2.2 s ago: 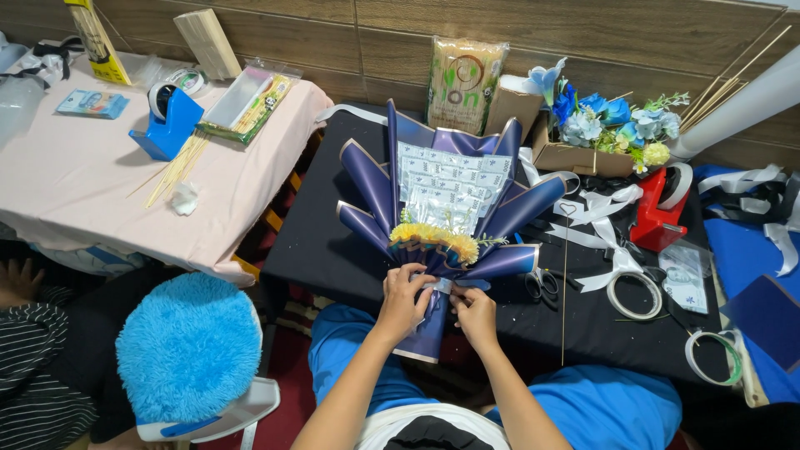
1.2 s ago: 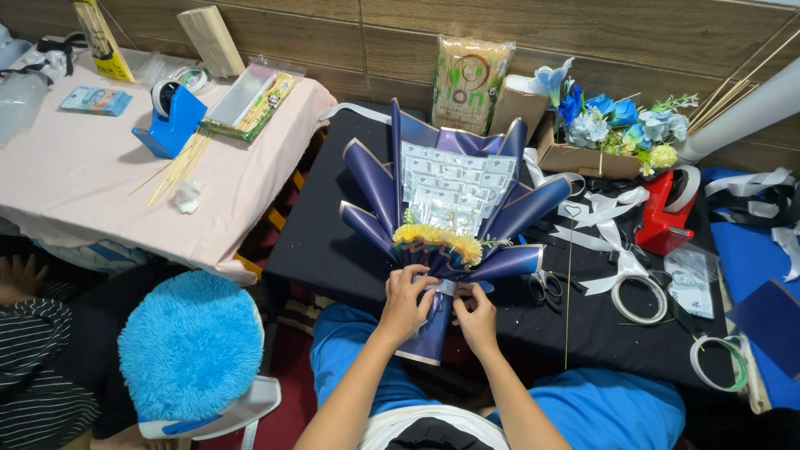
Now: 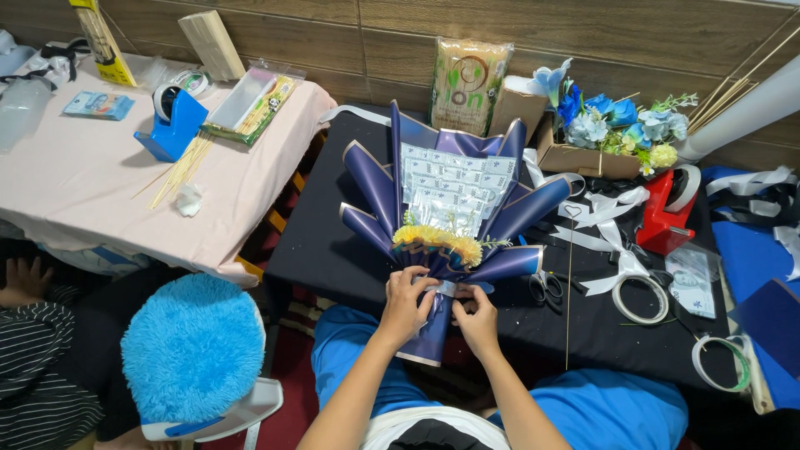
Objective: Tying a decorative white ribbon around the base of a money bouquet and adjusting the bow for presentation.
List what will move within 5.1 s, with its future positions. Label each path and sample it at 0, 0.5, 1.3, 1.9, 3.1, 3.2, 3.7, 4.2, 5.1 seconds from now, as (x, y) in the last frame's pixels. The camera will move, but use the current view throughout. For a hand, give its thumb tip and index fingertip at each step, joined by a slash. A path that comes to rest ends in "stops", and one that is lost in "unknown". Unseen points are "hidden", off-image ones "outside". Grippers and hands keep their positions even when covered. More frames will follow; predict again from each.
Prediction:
left hand: (432, 293)/(436, 287) (433, 293)/(435, 287) (433, 293)/(435, 287) (432, 293)/(436, 287) (433, 293)/(436, 288) (433, 293)/(436, 288) (432, 293)/(436, 288) (432, 292)/(436, 290) (436, 291)/(405, 283)

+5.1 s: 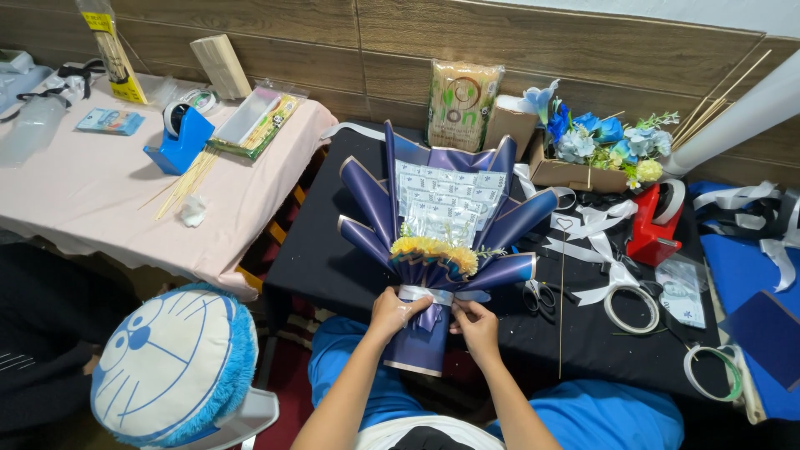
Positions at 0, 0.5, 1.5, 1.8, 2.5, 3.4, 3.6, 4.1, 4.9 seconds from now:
left hand: (430, 299)/(401, 292) (430, 300)/(428, 301) (448, 302)/(425, 299) (443, 306)/(409, 296) (438, 311)/(407, 298) (438, 309)/(445, 303) stops
right hand: (453, 308)/(452, 302) (479, 301)/(457, 327) (484, 295)/(488, 295) (474, 300)/(478, 299) (454, 308)/(455, 310) (450, 311)/(450, 309) (450, 313)/(450, 312) (446, 321)/(448, 301) (454, 327)/(449, 308)

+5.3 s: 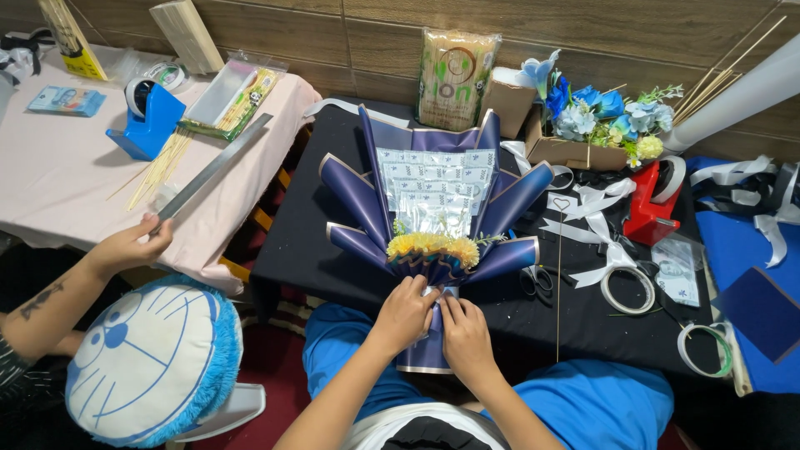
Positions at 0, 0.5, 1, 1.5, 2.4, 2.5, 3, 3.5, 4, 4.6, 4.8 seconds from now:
left hand: (432, 304)/(439, 288) (428, 300)/(436, 289) (426, 307)/(441, 292) (423, 307)/(439, 291) stops
right hand: (449, 319)/(443, 299) (448, 322)/(440, 302) (449, 324)/(442, 303) (448, 322)/(442, 304) (457, 326)/(444, 313) (462, 327)/(447, 319) (458, 325)/(449, 307) (455, 319)/(445, 302) (451, 310)/(445, 294) stops

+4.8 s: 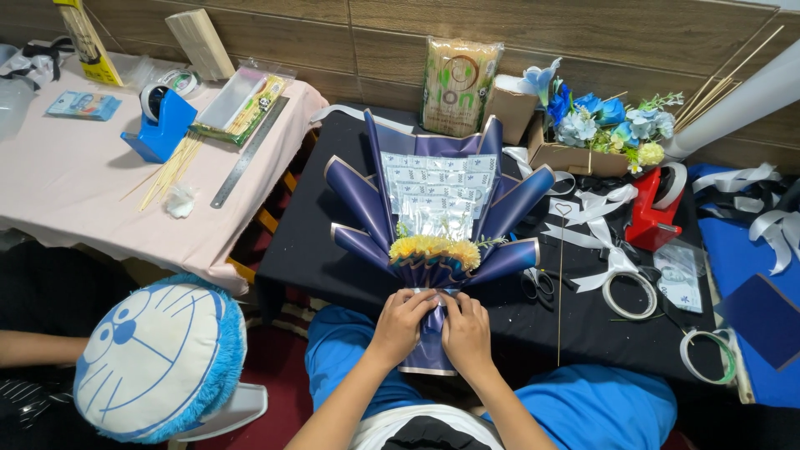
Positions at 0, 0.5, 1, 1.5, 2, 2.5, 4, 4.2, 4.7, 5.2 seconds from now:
right hand: (448, 314)/(444, 294) (449, 315)/(443, 294) (457, 330)/(446, 310) (459, 330)/(449, 314) (459, 327)/(449, 307) (461, 319)/(449, 303) (464, 328)/(444, 309) (465, 331)/(444, 309) (464, 328)/(447, 309) (464, 321)/(446, 303)

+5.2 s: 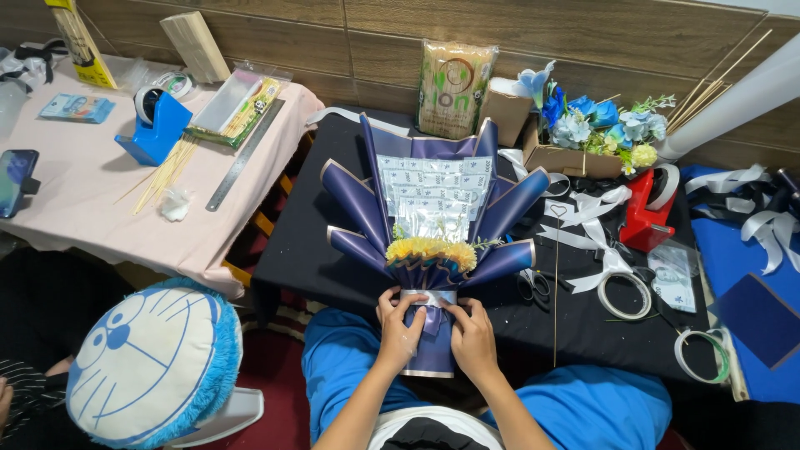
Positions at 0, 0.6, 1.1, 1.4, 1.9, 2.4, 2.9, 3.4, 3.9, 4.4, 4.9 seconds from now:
money bouquet in navy wrapping: (431, 233) (431, 232) (432, 232) (431, 233) (432, 233) (430, 237) (450, 233) (457, 233) (462, 232) (487, 248) (463, 284)
white satin ribbon strip: (430, 297) (432, 297) (431, 297) (428, 297) (429, 297) (429, 307) (442, 327) (446, 326) (451, 322) (517, 340) (519, 387)
left hand: (422, 311)/(426, 301) (431, 301)/(423, 304) (431, 301)/(420, 307) (429, 302)/(408, 296) (431, 300)/(397, 291) (434, 311)/(414, 303) (448, 327)/(429, 298) (452, 330)/(434, 304) (453, 325)/(440, 298) (306, 242)/(286, 218) (423, 193)/(393, 142)
right hand: (461, 323)/(444, 305) (458, 321)/(445, 303) (460, 314)/(445, 295) (459, 316)/(447, 298) (460, 318)/(463, 306) (468, 315)/(460, 310) (450, 332)/(454, 308) (455, 332)/(457, 315) (458, 329)/(458, 316) (530, 339)/(524, 317) (536, 372)/(532, 334)

